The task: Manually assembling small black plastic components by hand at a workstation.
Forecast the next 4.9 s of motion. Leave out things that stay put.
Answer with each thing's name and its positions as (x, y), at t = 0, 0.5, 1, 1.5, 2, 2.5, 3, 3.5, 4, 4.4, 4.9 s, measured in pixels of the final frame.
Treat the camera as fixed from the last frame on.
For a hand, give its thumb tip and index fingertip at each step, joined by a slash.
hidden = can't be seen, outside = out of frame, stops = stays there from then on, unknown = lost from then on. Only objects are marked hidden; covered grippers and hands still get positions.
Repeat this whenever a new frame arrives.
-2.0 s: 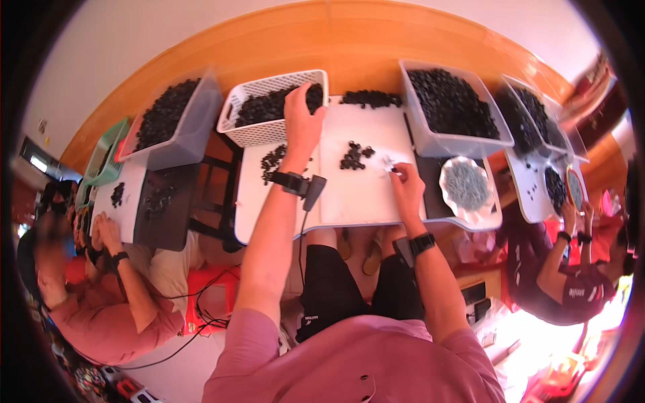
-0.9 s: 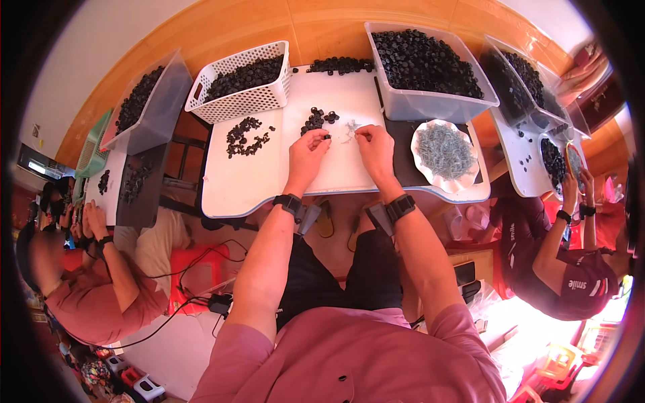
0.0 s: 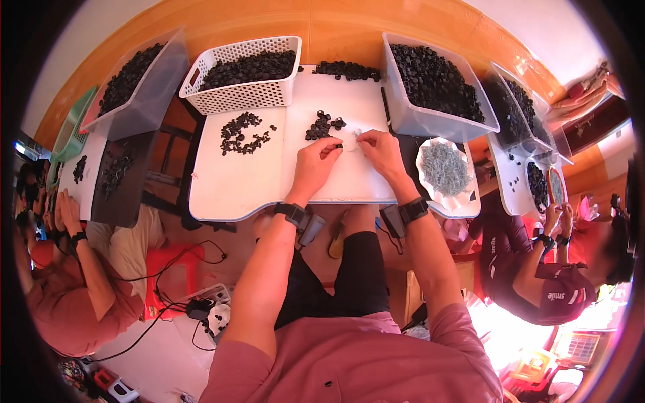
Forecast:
small black plastic insert: (339, 146) (342, 151) (344, 153) (342, 151) (345, 150) (356, 142) (354, 144) (355, 142) (347, 147) (348, 148) hidden
thin metal pin: (357, 140) (351, 150) (349, 151) (347, 151) (347, 149) hidden hidden hidden hidden hidden hidden
round black plastic cap: hidden hidden hidden hidden hidden hidden (316, 122) (335, 137) (340, 149) stops
left hand: (341, 151)/(341, 143) (343, 156)/(342, 147) (343, 158)/(343, 149) (342, 155)/(343, 147) (344, 156)/(343, 146) (337, 151)/(337, 139) (318, 128)/(313, 119) (337, 143)/(331, 132) (342, 154)/(339, 142) stops
right hand: (364, 142)/(361, 142) (354, 151)/(354, 144) (352, 155)/(351, 147) (349, 152)/(350, 152) (351, 152)/(349, 148) (357, 147)/(357, 142) (355, 145)/(354, 142) (356, 145)/(356, 142) (350, 151)/(351, 145) stops

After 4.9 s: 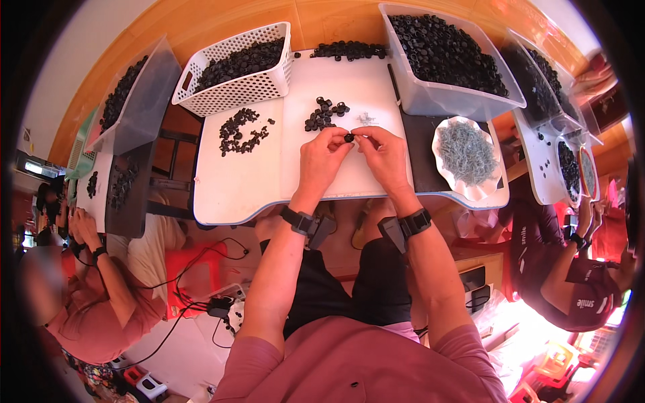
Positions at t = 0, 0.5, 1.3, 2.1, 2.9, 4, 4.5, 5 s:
round black plastic cap: (349, 138) (349, 136) (349, 136) (349, 137) (346, 134) (332, 122) hidden hidden
left hand: (349, 145)/(344, 131) (350, 145)/(344, 130) (347, 144)/(344, 131) (348, 143)/(345, 132) (349, 140)/(346, 131) (336, 127)/(332, 119) (306, 92)/(298, 80) (312, 110)/(313, 104)
right hand: (359, 138)/(356, 132) (358, 138)/(356, 132) (358, 138)/(356, 133) (359, 139)/(357, 134) (356, 139)/(353, 130) (367, 131)/(366, 129) (374, 133)/(373, 130) (371, 129)/(372, 125)

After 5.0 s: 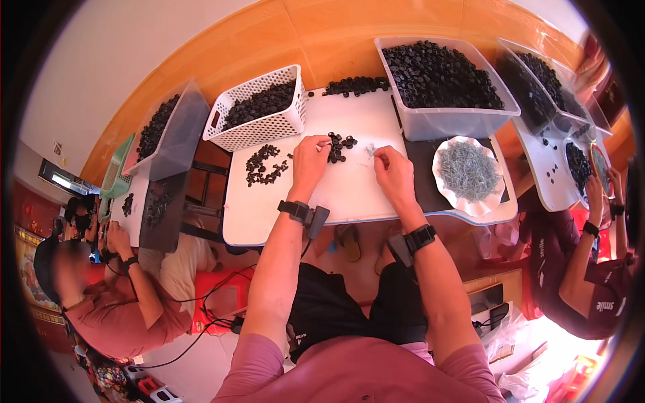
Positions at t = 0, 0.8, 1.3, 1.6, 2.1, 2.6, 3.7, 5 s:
small black plastic insert: (324, 144) (357, 165) (358, 168) (359, 169) (360, 168) (362, 165) (373, 156) (369, 160)
thin metal pin: (374, 154) (365, 163) (364, 168) (364, 169) (363, 168) hidden hidden hidden
round black plastic cap: hidden hidden hidden hidden hidden hidden (331, 135) (344, 168)
left hand: (327, 145)/(328, 139) (359, 171)/(356, 161) (361, 172)/(356, 164) (361, 173)/(358, 164) (363, 171)/(360, 163) (364, 172)/(360, 162) (329, 139)/(333, 131) (345, 175)/(341, 164)
right hand: (379, 158)/(380, 155) (371, 166)/(369, 162) (370, 170)/(367, 166) (370, 171)/(367, 166) (367, 169)/(369, 165) (369, 166)/(369, 162) (375, 161)/(373, 154) (371, 164)/(370, 155)

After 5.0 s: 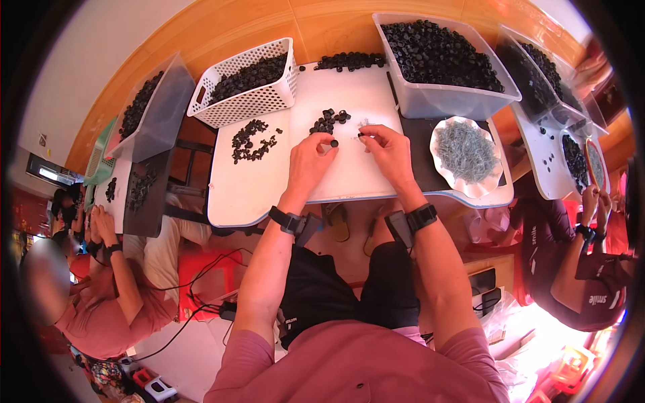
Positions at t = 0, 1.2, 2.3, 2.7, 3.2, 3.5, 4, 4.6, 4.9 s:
round black plastic cap: (334, 143) (349, 144) (351, 143) (351, 145) (351, 145) (350, 145) (350, 141) (340, 136) hidden
left hand: (335, 151)/(330, 139) (352, 150)/(348, 140) (352, 152)/(347, 141) (354, 152)/(349, 141) (355, 152)/(350, 142) (354, 151)/(349, 142) (350, 147)/(349, 141) (344, 140)/(342, 135) (315, 116)/(311, 109)
right hand: (363, 139)/(362, 130) (359, 146)/(358, 138) (360, 145)/(359, 138) (361, 145)/(359, 140) (362, 146)/(359, 142) (361, 149)/(356, 145) (360, 147)/(355, 135) (364, 141)/(364, 138) (375, 136)/(376, 134)

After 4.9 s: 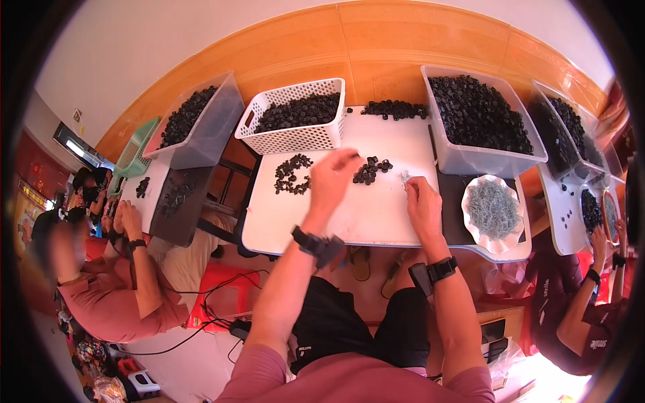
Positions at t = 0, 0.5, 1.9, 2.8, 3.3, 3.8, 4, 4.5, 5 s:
small black plastic insert: hidden (351, 171) (385, 190) (387, 187) (399, 180) stops
round black plastic cap: hidden hidden hidden hidden hidden (366, 151) (375, 157) (384, 183) (384, 185)
left hand: (355, 159)/(351, 151) (354, 175)/(351, 165) (387, 195)/(384, 185) (386, 194)/(385, 184) (370, 165)/(367, 153) (367, 155)/(364, 149) (374, 164)/(372, 156) (382, 188)/(381, 179) (385, 191)/(384, 179)
right hand: (407, 184)/(409, 182) (403, 179)/(405, 176) (393, 190)/(392, 186) (394, 187)/(394, 181) stops

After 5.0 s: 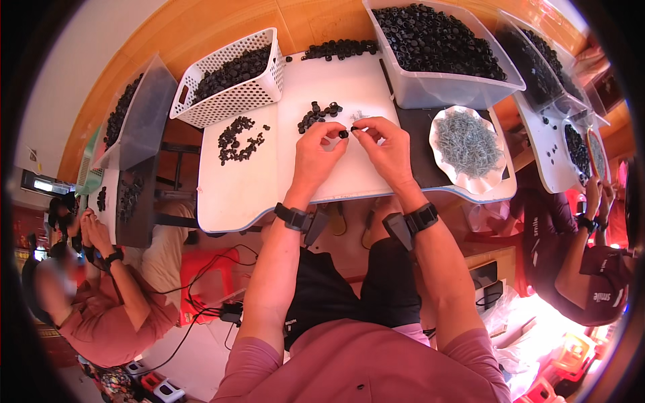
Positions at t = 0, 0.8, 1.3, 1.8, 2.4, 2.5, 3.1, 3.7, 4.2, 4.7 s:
left hand: (345, 141)/(342, 128) (348, 143)/(347, 128) (345, 141)/(343, 128) (346, 142)/(343, 129) (349, 142)/(344, 131) (349, 142)/(344, 132) (346, 139)/(342, 128) (343, 133)/(343, 129) (349, 138)/(346, 130) (284, 98)/(278, 92)
right hand: (357, 133)/(357, 125) (354, 138)/(354, 130) (357, 136)/(355, 129) (355, 136)/(355, 130) (355, 135)/(354, 130) (355, 136)/(354, 131) (352, 138)/(347, 130) (382, 121)/(381, 116) (375, 125)/(376, 121) (379, 119)/(378, 113)

